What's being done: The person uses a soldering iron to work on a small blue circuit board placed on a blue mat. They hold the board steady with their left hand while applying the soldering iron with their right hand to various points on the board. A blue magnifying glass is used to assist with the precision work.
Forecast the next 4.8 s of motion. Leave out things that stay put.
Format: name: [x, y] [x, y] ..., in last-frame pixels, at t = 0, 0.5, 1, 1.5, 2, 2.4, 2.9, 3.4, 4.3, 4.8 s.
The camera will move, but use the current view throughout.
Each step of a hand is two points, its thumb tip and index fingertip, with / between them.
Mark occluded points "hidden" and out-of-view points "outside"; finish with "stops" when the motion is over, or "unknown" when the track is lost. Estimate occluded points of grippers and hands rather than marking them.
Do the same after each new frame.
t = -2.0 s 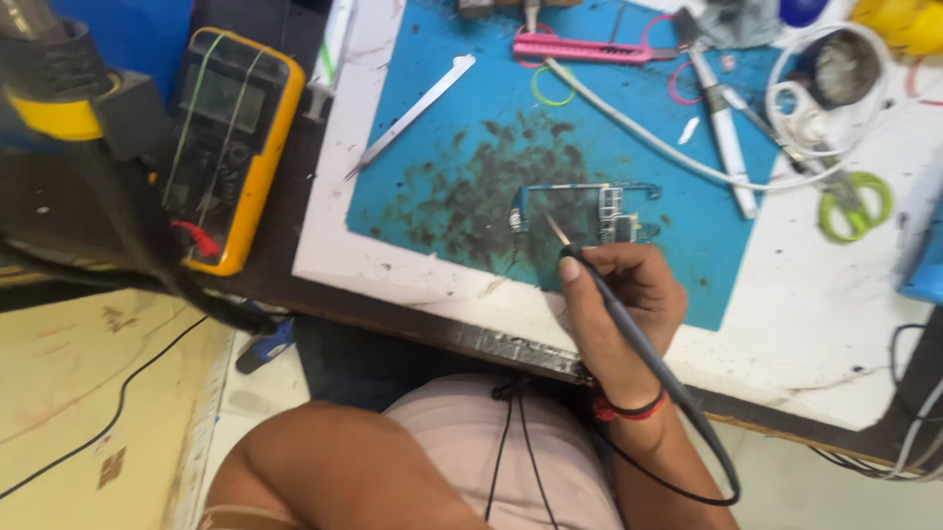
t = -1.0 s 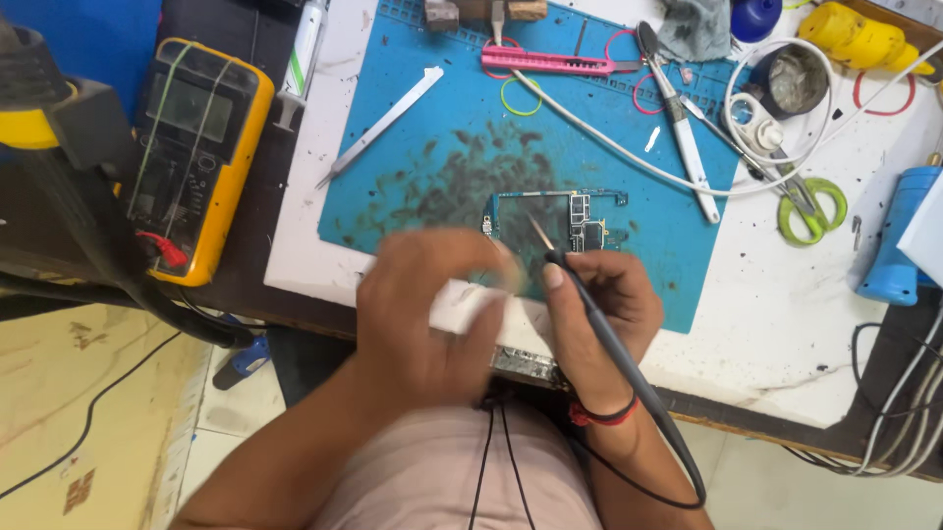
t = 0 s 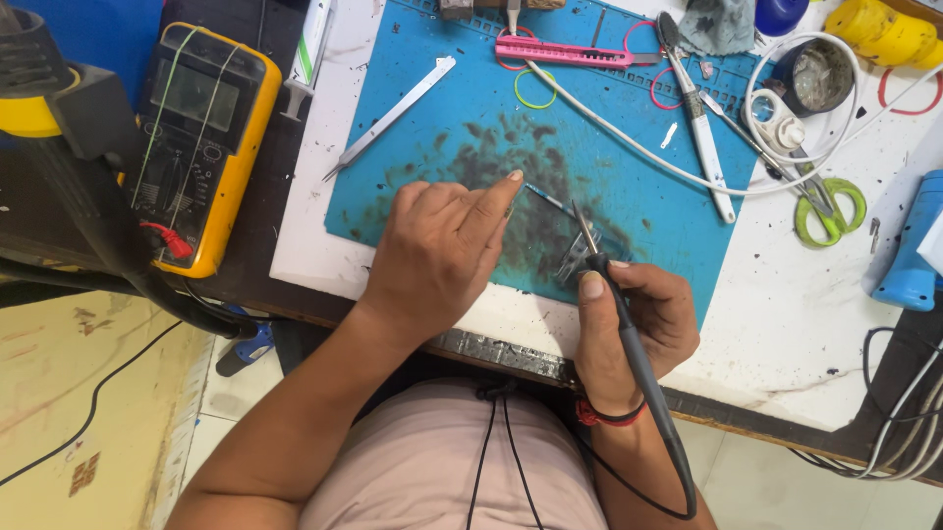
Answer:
black soldering iron: [626, 327] [605, 315] [619, 318] [596, 311] stops
small blue circuit board: [567, 236] [548, 268] [539, 287] [532, 294] stops
left hand: [499, 225]/[516, 173] [504, 235]/[516, 177] [511, 243]/[520, 204] [510, 241]/[508, 213] [512, 247]/[507, 219] stops
right hand: [596, 277]/[622, 272] [564, 266]/[580, 258] [586, 274]/[606, 263] [555, 266]/[569, 257] stops

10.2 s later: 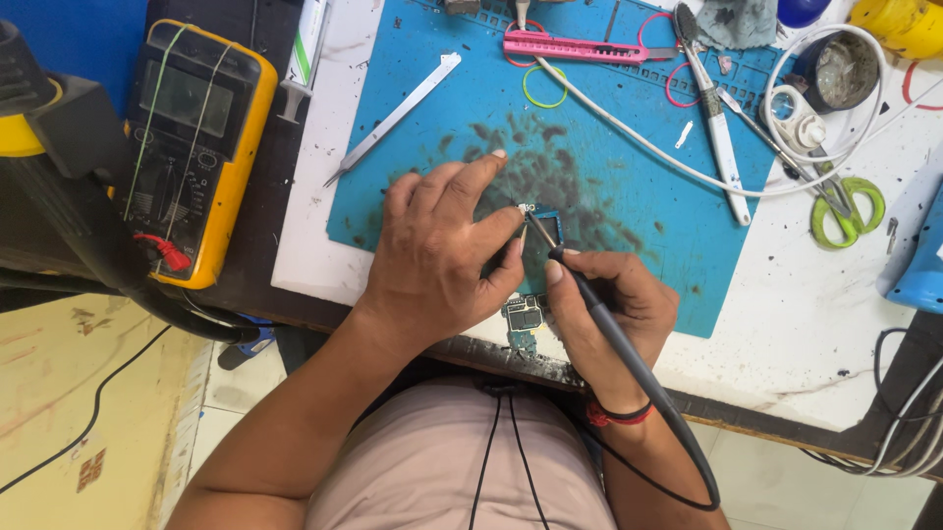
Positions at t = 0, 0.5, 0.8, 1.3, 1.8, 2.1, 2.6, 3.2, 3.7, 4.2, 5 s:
black soldering iron: [600, 312] [601, 312] [658, 307] [680, 248] [655, 271] [651, 277] [643, 276] stops
right hand: [558, 265]/[571, 258] [559, 264]/[570, 260] [606, 261]/[616, 244] [601, 216]/[615, 202] [582, 245]/[598, 233] [582, 249]/[600, 238] [575, 251]/[594, 241] stops

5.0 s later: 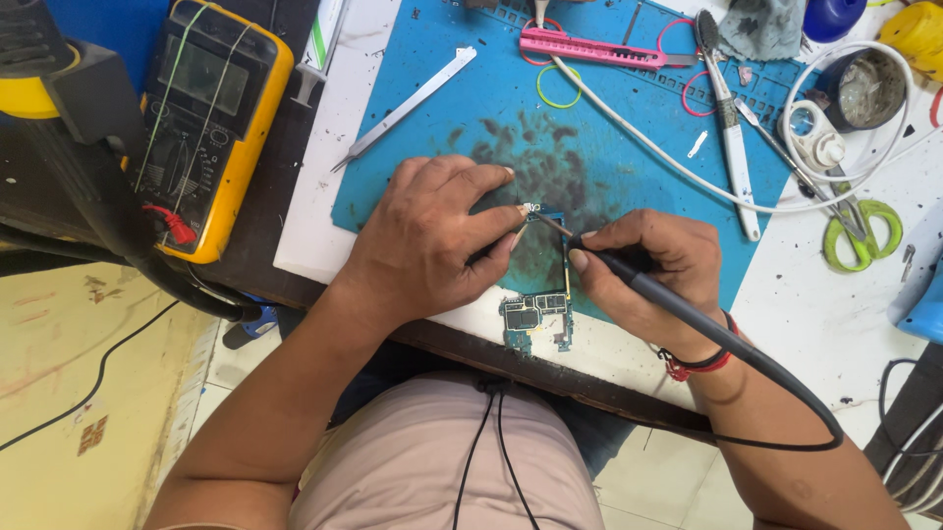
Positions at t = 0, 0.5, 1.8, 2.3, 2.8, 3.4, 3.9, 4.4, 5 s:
black soldering iron: [642, 283] [642, 282] [641, 281] [643, 282] [666, 273] [599, 270] [600, 272] [627, 269] [648, 255]
small blue circuit board: [539, 296] [539, 295] [539, 296] [539, 296] [539, 296] [552, 294] [577, 263] [598, 238] [596, 229]
left hand: [512, 237]/[515, 215] [513, 238]/[515, 216] [513, 238]/[515, 215] [512, 237]/[515, 214] [513, 237]/[516, 215] [513, 241]/[516, 216] [513, 241]/[516, 216] [513, 248]/[516, 202] [519, 277]/[563, 227]
right hand: [578, 254]/[595, 244] [578, 253]/[594, 244] [576, 252]/[594, 241] [576, 251]/[596, 241] [597, 228]/[606, 211] [562, 247]/[567, 206] [588, 241]/[573, 204] [592, 279]/[604, 203] [605, 223]/[627, 185]

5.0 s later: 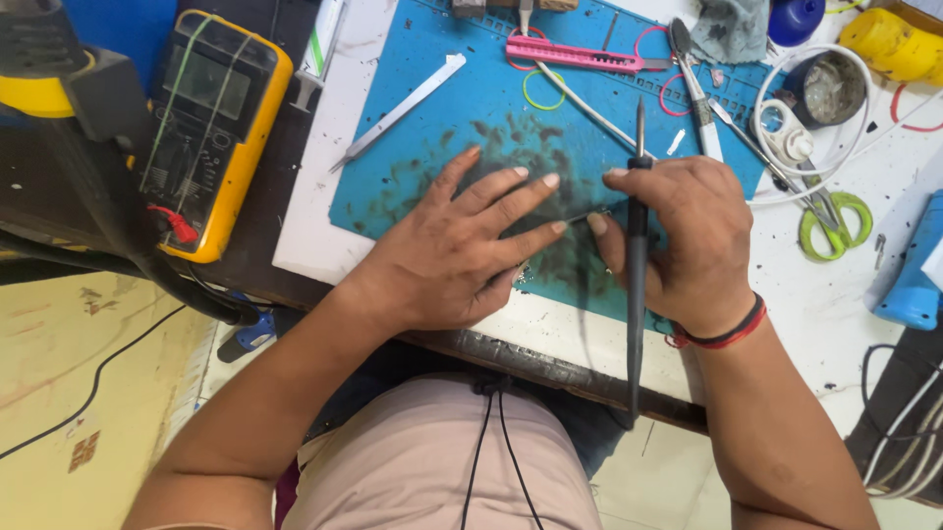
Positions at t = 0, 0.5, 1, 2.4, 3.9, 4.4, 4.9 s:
black soldering iron: [637, 243] [646, 241] [644, 242] [641, 273] stops
small blue circuit board: [586, 221] [590, 221] [546, 189] [487, 128] stops
left hand: [514, 271]/[555, 221] [513, 288]/[551, 257] [499, 293]/[499, 267] [519, 236]/[519, 218] stops
right hand: [595, 215]/[614, 176] [598, 216]/[633, 175] [597, 218]/[630, 176] [574, 244]/[594, 238] stops

